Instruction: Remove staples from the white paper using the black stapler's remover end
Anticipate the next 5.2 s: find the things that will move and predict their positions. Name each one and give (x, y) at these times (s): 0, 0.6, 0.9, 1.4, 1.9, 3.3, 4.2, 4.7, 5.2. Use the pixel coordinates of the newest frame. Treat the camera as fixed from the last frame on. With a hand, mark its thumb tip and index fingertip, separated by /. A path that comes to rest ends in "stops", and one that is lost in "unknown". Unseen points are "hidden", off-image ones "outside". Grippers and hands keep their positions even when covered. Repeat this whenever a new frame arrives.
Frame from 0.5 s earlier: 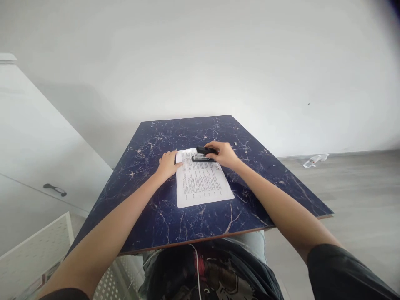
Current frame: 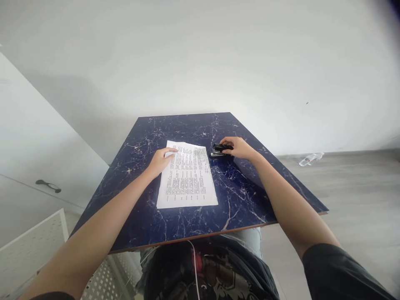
black stapler: (221, 150) (217, 151) (217, 151) (215, 152) (214, 152) (212, 152) (211, 153) (216, 152) (196, 163)
white printed paper: (187, 175) (189, 173) (193, 174) (197, 176) (195, 173) (195, 173) (195, 172) (197, 175) (198, 177)
left hand: (173, 156)/(177, 152) (178, 157)/(179, 148) (180, 158)/(182, 150) (182, 159)/(184, 152) (180, 157)/(183, 149) (180, 157)/(182, 149) (180, 157)/(183, 149) (180, 161)/(183, 157) (177, 159)/(180, 159)
right hand: (222, 151)/(219, 145) (216, 141)/(224, 151) (213, 141)/(224, 149) (214, 143)/(218, 152) (214, 144)/(217, 154) (211, 144)/(215, 154) (209, 147)/(213, 155) (216, 139)/(219, 149) (195, 145)/(199, 157)

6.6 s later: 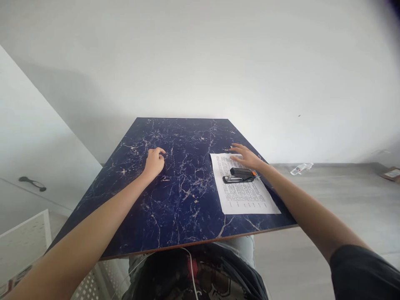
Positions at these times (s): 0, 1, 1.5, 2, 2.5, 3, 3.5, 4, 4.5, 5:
black stapler: (240, 175) (180, 171) (151, 172) (177, 170) (191, 165) (190, 165) (191, 156) (187, 158) (190, 168) (191, 169)
white printed paper: (242, 184) (180, 181) (151, 182) (177, 178) (192, 173) stops
left hand: (160, 158)/(165, 154) (133, 151)/(135, 144) unknown
right hand: (231, 156)/(228, 150) (173, 152)/(181, 143) (144, 153)/(143, 146) (171, 160)/(162, 156) (193, 150)/(191, 151) (198, 159)/(197, 162) (196, 160)/(192, 157) (197, 162)/(186, 160) (194, 172)/(194, 166) (189, 164)/(185, 162)

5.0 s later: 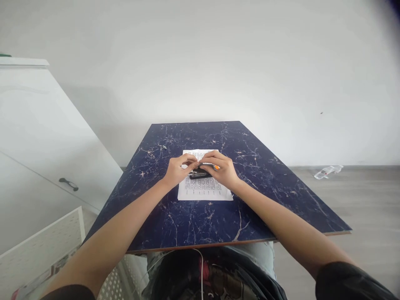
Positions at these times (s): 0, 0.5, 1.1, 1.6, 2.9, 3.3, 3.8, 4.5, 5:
small strip of staples: hidden (233, 152) (239, 145) stops
left hand: (199, 165)/(198, 162) (163, 151)/(164, 151) (167, 155)/(167, 148) (167, 155)/(170, 149) (187, 175)/(190, 176) (187, 175)/(190, 177) (181, 175)/(190, 171) (190, 165)/(191, 161) (183, 161)/(183, 158)
right hand: (203, 166)/(199, 164) (233, 151)/(233, 153) (243, 151)/(240, 148) (243, 154)/(239, 150) (224, 158)/(220, 159) (224, 159)/(219, 160) (209, 175)/(203, 166) (199, 176)/(198, 166) (204, 176)/(204, 169)

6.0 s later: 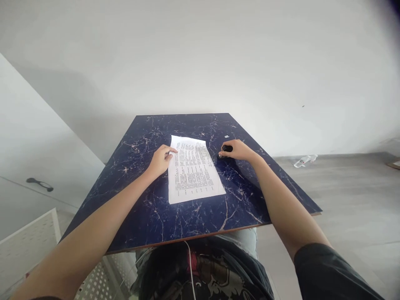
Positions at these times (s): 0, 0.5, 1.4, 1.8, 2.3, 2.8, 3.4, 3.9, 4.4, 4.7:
black stapler: (225, 152) (222, 154) (218, 156) (217, 156) (215, 156) (218, 157) (225, 153) (211, 148) (185, 165) (190, 165)
left hand: (172, 155)/(178, 154) (172, 154)/(177, 151) (171, 155)/(176, 152) (172, 154)/(177, 151) (173, 155)/(177, 151) (172, 155)/(177, 151) (172, 156)/(176, 154) (179, 168)/(181, 159) (170, 162)/(180, 159) (171, 152)/(177, 150)
right hand: (220, 153)/(223, 153) (218, 142)/(225, 152) (217, 144)/(220, 154) (216, 144)/(218, 154) (215, 145)/(217, 153) (212, 149)/(216, 156) (224, 139)/(227, 150) (211, 154)/(210, 148) (184, 172)/(180, 162) (200, 164)/(193, 161)

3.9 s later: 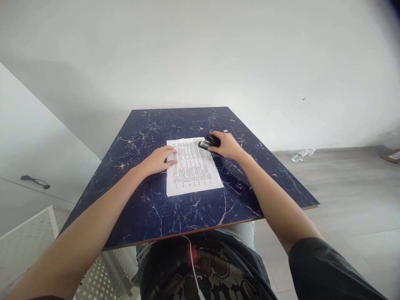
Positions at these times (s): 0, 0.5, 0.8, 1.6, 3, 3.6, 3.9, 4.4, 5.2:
black stapler: (209, 142) (183, 160) (188, 161) (188, 161) (227, 160) (143, 172) (143, 171) (178, 170) (200, 166)
white printed paper: (193, 167) (192, 168) (192, 168) (192, 168) (230, 168) (146, 180) (146, 180) (179, 177) (202, 173)
left hand: (177, 163)/(179, 154) (168, 157)/(179, 154) (169, 147)/(175, 145) (164, 139)/(172, 146) (137, 134)/(143, 138) (110, 137)/(112, 140) (111, 139)/(112, 141) (116, 138)/(117, 140) (165, 139)/(172, 144)
right hand: (210, 149)/(209, 142) (183, 167)/(178, 158) (199, 159)/(192, 156) (193, 170)/(188, 162) (207, 142)/(206, 133) (129, 151)/(131, 141) (129, 154)/(123, 150) (161, 162)/(151, 157) (207, 142)/(201, 148)

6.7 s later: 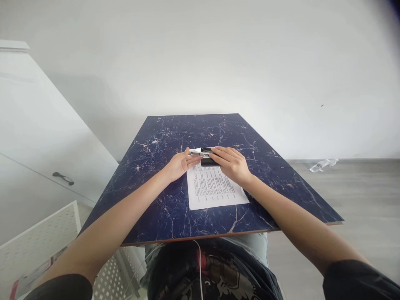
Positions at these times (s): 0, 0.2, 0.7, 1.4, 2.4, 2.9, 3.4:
black stapler: (208, 157) (206, 159) (214, 160) (210, 168) stops
left hand: (190, 147)/(197, 151) (195, 155)/(199, 154) (189, 149)/(187, 147) (208, 171)/(205, 159) (157, 148)/(158, 141) (157, 148)/(159, 148) (158, 146)/(161, 144)
right hand: (219, 159)/(208, 157) (216, 163)/(205, 161) (214, 166)/(214, 162) (208, 172)/(201, 169) (249, 151)/(248, 151) (240, 142)/(238, 141) (239, 136)/(235, 136)

